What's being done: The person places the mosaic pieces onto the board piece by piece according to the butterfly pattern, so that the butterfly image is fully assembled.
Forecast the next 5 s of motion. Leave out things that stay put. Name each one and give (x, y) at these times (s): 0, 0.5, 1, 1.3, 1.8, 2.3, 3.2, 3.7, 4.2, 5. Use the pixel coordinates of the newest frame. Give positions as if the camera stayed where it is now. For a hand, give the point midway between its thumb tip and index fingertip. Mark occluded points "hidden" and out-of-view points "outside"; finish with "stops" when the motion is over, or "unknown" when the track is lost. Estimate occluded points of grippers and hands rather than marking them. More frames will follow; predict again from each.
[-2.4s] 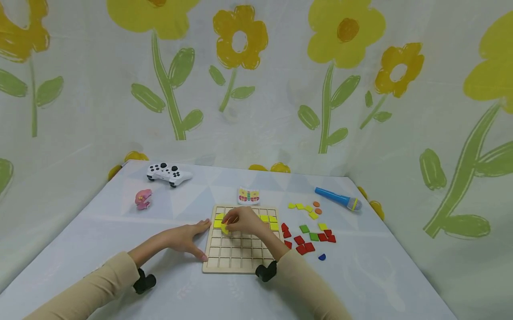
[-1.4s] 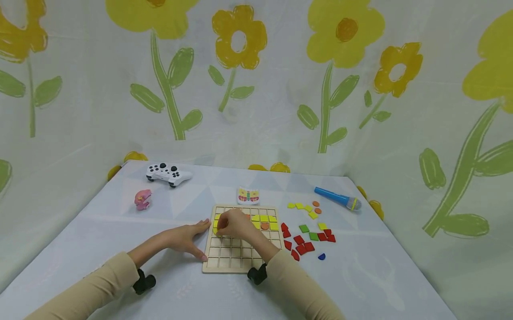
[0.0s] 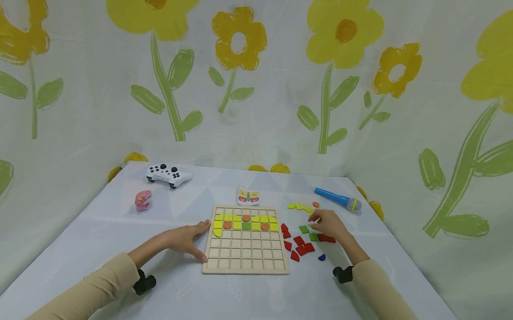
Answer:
yellow square tile: (322, 225) (322, 225) (320, 224) (310, 220) (283, 222) (247, 228) (226, 233) stops
right hand: (308, 225) (319, 227) (318, 225) (310, 220) (281, 219) (247, 226) (225, 231) (232, 230) (262, 227) (304, 216)

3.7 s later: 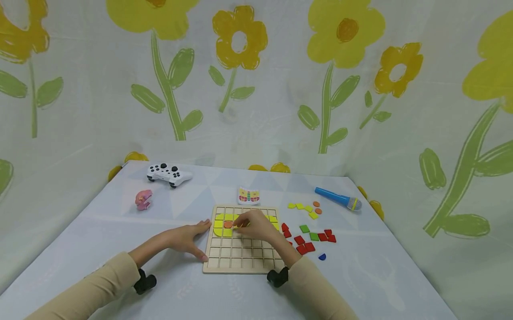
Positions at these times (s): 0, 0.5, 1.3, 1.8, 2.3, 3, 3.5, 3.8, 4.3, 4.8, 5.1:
yellow square tile: (313, 215) (313, 215) (312, 214) (313, 214) (311, 216) (304, 220) (273, 222) (258, 228) (238, 232) stops
right hand: (233, 230) (262, 226) (305, 216) (311, 217) (310, 219) (303, 218) (272, 220) (255, 225) (236, 230) stops

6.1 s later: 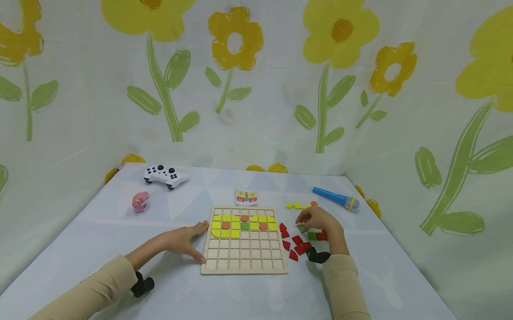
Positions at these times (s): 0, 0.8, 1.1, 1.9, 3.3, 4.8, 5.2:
green square tile: (301, 228) (299, 226) (290, 218) (249, 229) (245, 234) stops
yellow square tile: (305, 207) (305, 207) (305, 207) (305, 207) (305, 207) (305, 212) (301, 217)
right hand: (298, 228) (298, 226) (288, 217) (248, 226) (265, 217) (301, 216) (300, 218)

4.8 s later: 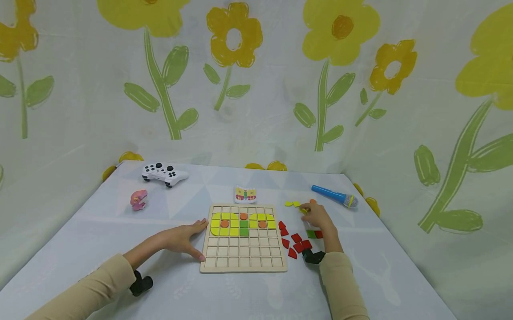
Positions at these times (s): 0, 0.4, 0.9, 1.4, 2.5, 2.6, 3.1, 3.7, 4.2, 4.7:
yellow square tile: (304, 210) (300, 215) (295, 216) (273, 214) (254, 232) stops
right hand: (300, 214) (299, 216) (292, 215) (271, 213) (253, 232) (254, 231) (273, 211) (294, 205) (295, 208) (297, 209)

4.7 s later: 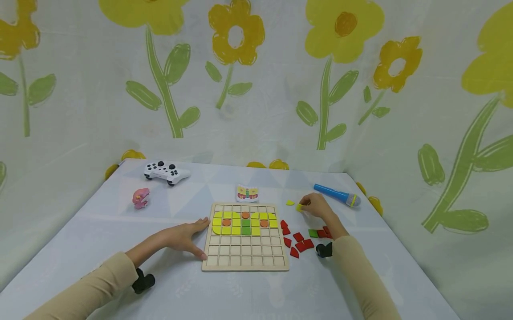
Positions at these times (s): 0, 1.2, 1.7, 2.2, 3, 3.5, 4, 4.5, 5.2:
yellow square tile: (300, 207) (266, 230) stops
yellow quarter-circle tile: (290, 203) (290, 203) (290, 203) (290, 203) (290, 202) (290, 203) (291, 205) (289, 209) (276, 228)
right hand: (299, 208) (265, 228) (264, 230) (269, 223) (286, 203) (287, 204) (289, 206) (289, 209) (274, 227)

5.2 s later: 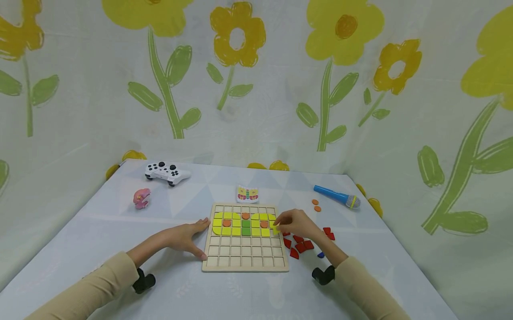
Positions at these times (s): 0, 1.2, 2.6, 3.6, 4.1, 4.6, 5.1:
red quarter-circle tile: (287, 243) (287, 243) (287, 241) (284, 236) (252, 232) (224, 234) (215, 239)
right hand: (274, 228) (275, 232) (286, 244) (277, 235) (247, 231) (221, 234) (213, 239)

